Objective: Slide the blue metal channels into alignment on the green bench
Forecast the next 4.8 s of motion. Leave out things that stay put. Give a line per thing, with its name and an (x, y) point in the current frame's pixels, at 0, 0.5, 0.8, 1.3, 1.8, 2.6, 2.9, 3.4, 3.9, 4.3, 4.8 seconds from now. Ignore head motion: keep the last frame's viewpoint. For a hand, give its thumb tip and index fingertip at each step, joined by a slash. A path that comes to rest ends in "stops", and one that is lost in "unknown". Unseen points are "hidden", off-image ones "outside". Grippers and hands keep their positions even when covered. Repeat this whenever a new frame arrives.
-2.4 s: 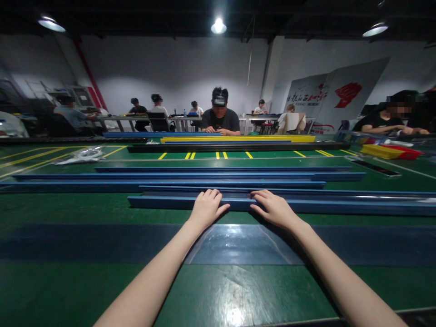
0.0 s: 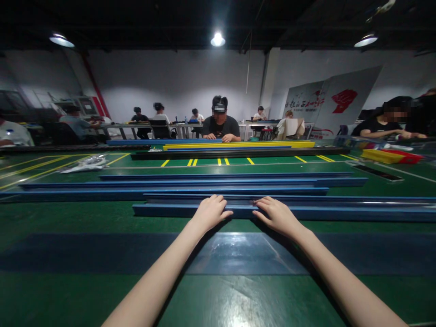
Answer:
long blue metal channel: (292, 208) (279, 208) stops
left hand: (232, 214)/(224, 209) (213, 214)/(209, 207) (202, 214)/(197, 207) (199, 213)/(196, 209) (201, 216)/(200, 210) (200, 215)/(197, 209) (200, 215)/(196, 210) (200, 215)/(195, 210) (200, 214)/(194, 212) (198, 215)/(190, 212) (197, 214)/(187, 212)
right hand: (254, 212)/(253, 208) (240, 210)/(245, 212) (225, 210)/(230, 208) (221, 212)/(222, 209) (227, 212)/(227, 211) (223, 213)/(226, 209) (222, 211)/(225, 213) (222, 211)/(224, 212) (223, 211)/(225, 212) (222, 212)/(225, 212) (223, 214)/(228, 215)

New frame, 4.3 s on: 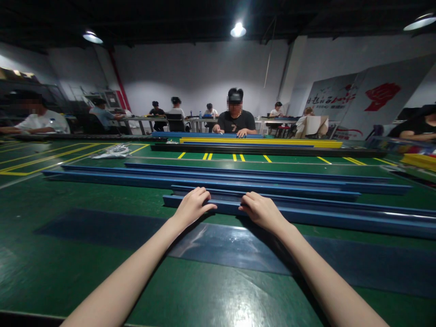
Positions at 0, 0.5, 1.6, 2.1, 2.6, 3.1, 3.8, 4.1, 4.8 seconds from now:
long blue metal channel: (304, 211) (303, 210) (298, 211) (297, 211) (298, 212) (299, 213) (290, 211) (284, 211) (279, 210)
left hand: (216, 207)/(208, 204) (216, 206)/(205, 203) (214, 206)/(202, 203) (213, 207)/(201, 203) (211, 206)/(196, 202) (206, 207)/(193, 203) (189, 205)/(181, 202) stops
right hand: (241, 207)/(244, 207) (241, 209)/(246, 210) (244, 208)/(250, 213) (245, 209)/(251, 213) (244, 210)/(251, 214) (243, 210)/(251, 214) (233, 209)/(235, 207) (218, 210)/(219, 206) (206, 206)/(211, 206)

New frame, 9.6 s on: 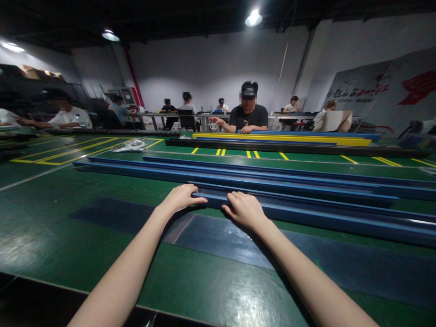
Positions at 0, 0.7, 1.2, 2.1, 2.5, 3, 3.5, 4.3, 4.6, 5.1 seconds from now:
long blue metal channel: (309, 214) (309, 214) (310, 214) (333, 217) (334, 217) (324, 214) (298, 208) (272, 205) (270, 203) (269, 198)
left hand: (207, 200)/(196, 198) (207, 201)/(197, 198) (207, 201)/(196, 198) (251, 195)/(248, 193) (274, 196)/(265, 196) (251, 190)/(246, 194) (233, 187)/(230, 190) (228, 187)/(228, 187) (225, 186)/(224, 187) (225, 181)/(224, 179)
right hand: (225, 206)/(230, 203) (225, 206)/(230, 203) (225, 206)/(230, 204) (286, 196)/(284, 198) (288, 196)/(286, 200) (295, 195)/(296, 200) (292, 193)/(293, 202) (303, 192)/(303, 200) (303, 192)/(302, 199) (300, 188)/(297, 188)

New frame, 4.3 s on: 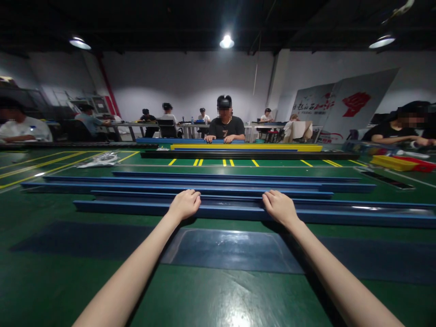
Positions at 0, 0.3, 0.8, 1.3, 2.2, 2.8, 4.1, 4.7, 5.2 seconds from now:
long blue metal channel: (242, 209) (240, 208) (239, 202) (238, 198) (236, 190) (232, 190) stops
long blue metal channel: (236, 179) (236, 179) (236, 179) (236, 179) (236, 179) (233, 178) (234, 179) (240, 175) (242, 204)
left hand: (199, 197)/(201, 196) (196, 196)/(197, 197) (196, 191)/(197, 189) (196, 188)/(196, 187) (194, 179)/(194, 179) (220, 167)/(219, 164) (226, 161)/(220, 168) (234, 156)/(224, 161) (227, 187)/(220, 188)
right hand: (262, 195)/(264, 202) (263, 195)/(264, 201) (262, 191)/(260, 192) (258, 188)/(259, 189) (247, 179)/(250, 181) (244, 169)/(245, 167) (238, 165)/(247, 169) (251, 165)/(262, 163) (250, 197)/(262, 195)

